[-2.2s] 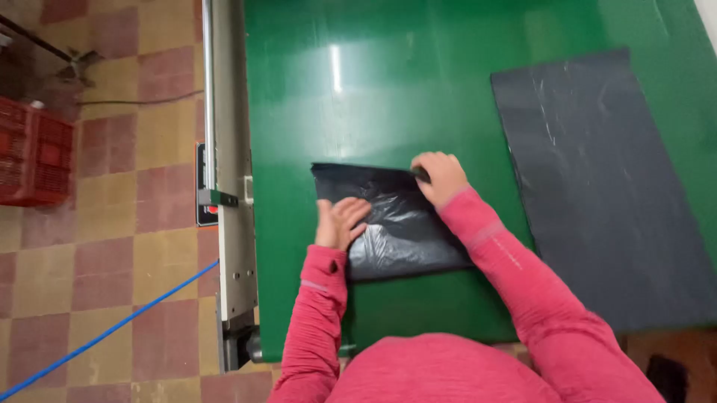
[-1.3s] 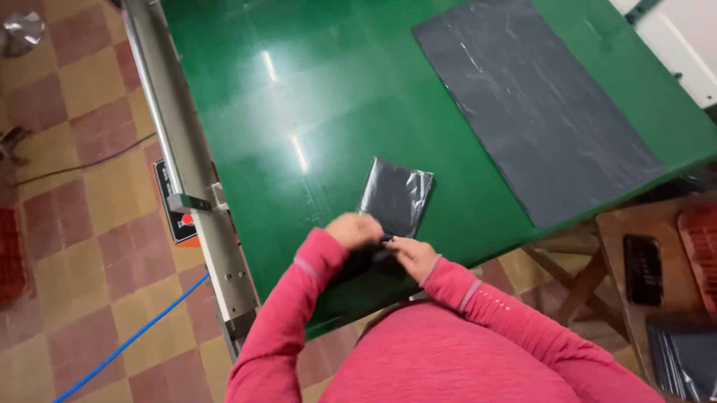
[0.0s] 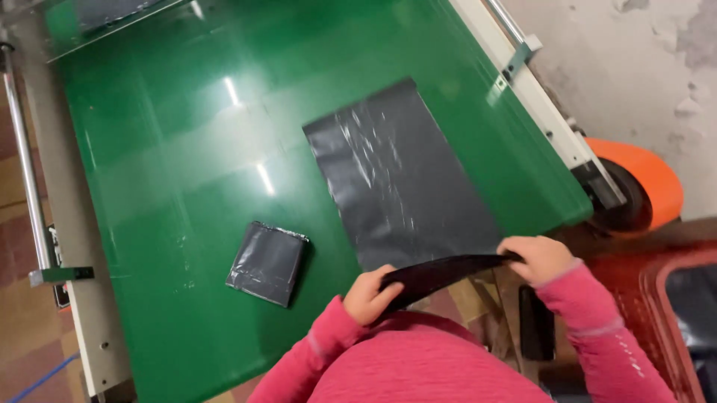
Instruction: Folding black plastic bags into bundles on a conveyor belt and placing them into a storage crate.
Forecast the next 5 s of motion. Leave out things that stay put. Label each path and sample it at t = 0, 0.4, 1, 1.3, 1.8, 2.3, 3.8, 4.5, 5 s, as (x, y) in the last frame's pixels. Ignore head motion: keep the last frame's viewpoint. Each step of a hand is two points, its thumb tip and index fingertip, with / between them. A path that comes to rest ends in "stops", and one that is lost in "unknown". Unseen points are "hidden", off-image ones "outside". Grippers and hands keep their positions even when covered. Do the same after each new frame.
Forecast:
black plastic bag: (269, 263) (269, 263) (269, 263) (269, 263) (269, 263) (269, 263) (259, 281) (543, 354) hidden
black plastic bag: (401, 201) (399, 176) (383, 180) (388, 193) (413, 212) (434, 208) (258, 281) (556, 366) (558, 376)
left hand: (400, 280)/(400, 275) (330, 161)/(325, 156) (322, 177)/(345, 172) (314, 201)/(326, 190) (403, 249)/(395, 247) (412, 196)/(398, 190) (254, 266)/(241, 259) (401, 377)/(403, 360) (401, 387)/(400, 369)
right hand: (508, 260)/(501, 250) (418, 126)/(418, 118) (394, 132)/(387, 122) (432, 207)/(428, 204) (407, 256)/(395, 245) (453, 221)/(446, 207) (273, 279)/(272, 240) (554, 381)/(580, 381) (579, 361)/(592, 368)

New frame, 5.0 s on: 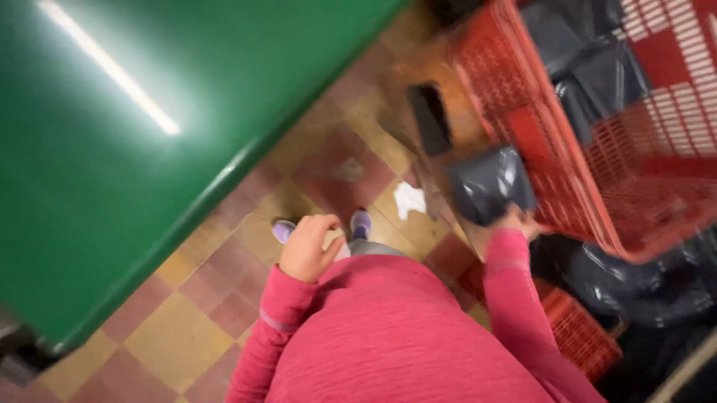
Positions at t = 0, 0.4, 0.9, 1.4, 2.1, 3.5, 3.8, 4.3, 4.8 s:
black plastic bag: hidden (5, 142) (29, 165) (9, 167) (30, 119) (111, 162) (170, 169) (220, 150) (199, 165)
left hand: (342, 240)/(336, 223) (276, 258)/(266, 245) (142, 238)/(137, 227) (146, 250)/(143, 247) (15, 163)/outside (103, 216)/(53, 202) (173, 228)/(168, 226) (177, 148)/(172, 150) (304, 160)/(301, 113)
right hand: (513, 205)/(524, 209) (358, 201)/(361, 192) (223, 165)/(236, 153) (200, 185)/(211, 155) (184, 24)/(186, 78) (194, 160)/(181, 152) (190, 225)/(161, 210) (247, 159)/(245, 154) (358, 124)/(337, 67)

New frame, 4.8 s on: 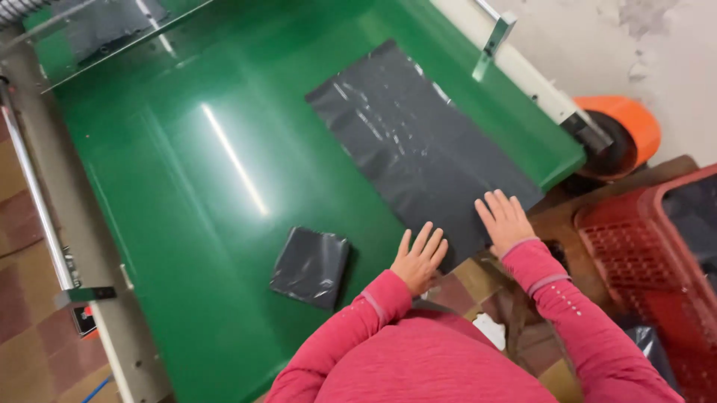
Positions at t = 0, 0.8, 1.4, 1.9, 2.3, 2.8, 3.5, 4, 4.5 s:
black plastic bag: (310, 266) (310, 266) (310, 266) (310, 266) (310, 266) (310, 266) (349, 261) (350, 265) (482, 281)
black plastic bag: (423, 151) (433, 142) (438, 147) (446, 139) (456, 168) (480, 165) (337, 254) (348, 264) (510, 280)
left hand: (437, 279)/(442, 238) (366, 131)/(360, 129) (367, 150)/(388, 147) (434, 192)/(419, 168) (456, 169)/(448, 186) (460, 155)/(442, 156) (311, 247)/(294, 249) (328, 253)/(310, 250) (492, 281)/(493, 265)
right hand: (488, 247)/(475, 199) (434, 76)/(434, 72) (458, 110)/(456, 99) (477, 156)/(468, 146) (468, 206)/(459, 195) (496, 183)/(486, 170) (360, 262)/(361, 238) (349, 274)/(364, 229) (533, 282)/(547, 272)

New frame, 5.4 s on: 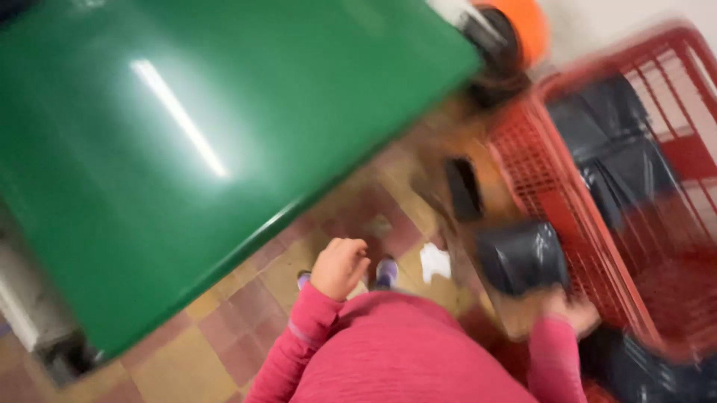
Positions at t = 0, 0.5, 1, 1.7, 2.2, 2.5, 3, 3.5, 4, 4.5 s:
black plastic bag: hidden outside outside (10, 200) outside outside (71, 143) (97, 142) (61, 147) (85, 164)
left hand: (365, 260)/(363, 248) (240, 272)/(232, 262) (110, 218)/(102, 203) (153, 240)/(150, 237) (138, 275)/(126, 261) (113, 296)/(106, 285) (18, 126)/(17, 125) (49, 129)/(32, 126) (13, 177)/(66, 153) (110, 214)/(99, 208)
right hand: (558, 288)/(571, 281) (306, 221)/(305, 213) (256, 211)/(260, 200) (215, 223)/(238, 193) (206, 211)/(219, 183) (225, 220)/(226, 223) (142, 67)/(156, 87) (137, 101)/(133, 84) (132, 137)/(118, 132) (145, 186)/(118, 169)

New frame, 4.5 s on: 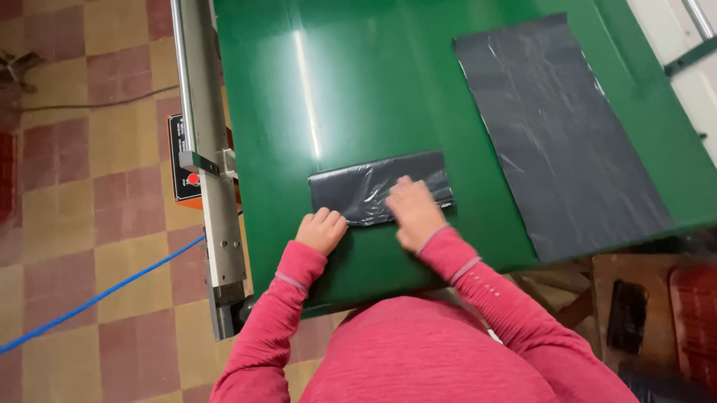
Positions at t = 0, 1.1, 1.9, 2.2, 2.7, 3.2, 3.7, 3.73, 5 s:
black plastic bag: (379, 190) (419, 216) (419, 216) (419, 216) (419, 216) (419, 216) (419, 216) (419, 216) (402, 236)
black plastic bag: (557, 137) (557, 137) (550, 171) (529, 183) (540, 184) (556, 185) (568, 199) (569, 201) (414, 218)
left hand: (346, 229)/(341, 221) (505, 272)/(516, 230) (510, 140)/(502, 136) (484, 130)/(466, 126) (488, 152)/(505, 154) (542, 223)/(542, 193) (576, 186)/(554, 206) (571, 178)/(549, 201) (389, 208)/(375, 201)
right hand: (404, 223)/(390, 200) (542, 279)/(545, 236) (635, 115)/(633, 108) (562, 114)/(564, 103) (589, 132)/(589, 115) (612, 207)/(610, 197) (565, 244)/(564, 239) (573, 240)/(571, 233) (418, 236)/(430, 216)

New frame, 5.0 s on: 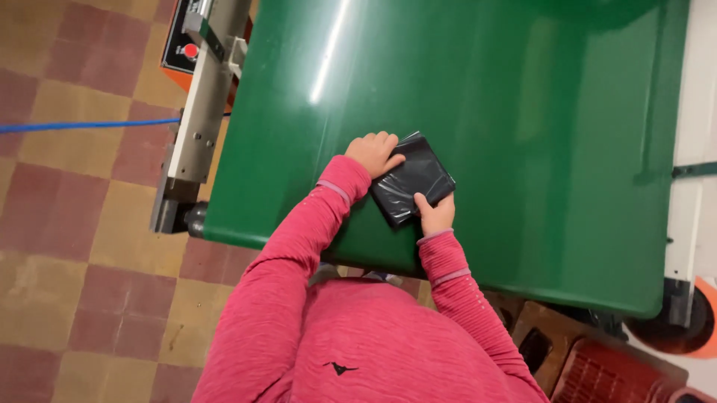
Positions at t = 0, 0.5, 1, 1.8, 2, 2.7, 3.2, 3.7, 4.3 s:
black plastic bag: (403, 188) (450, 198) outside hidden hidden hidden hidden hidden hidden
black plastic bag: (413, 178) (435, 194) outside outside stops
black plastic bag: hidden hidden hidden (444, 140) (444, 140) (369, 129) (369, 116) (397, 116) (412, 111)
left hand: (403, 155)/(390, 144) (432, 193)/(438, 181) (593, 399)/(606, 394) outside (527, 372)/(530, 362) (355, 195)/(356, 191) (346, 217)/(348, 213) (330, 227)/(340, 211) (361, 51)/(354, 48)
right hand: (417, 193)/(435, 179) (447, 208)/(497, 180) outside outside outside (424, 207)/(442, 205) (405, 195)/(436, 194) (440, 223)/(435, 213) (487, 74)/(465, 95)

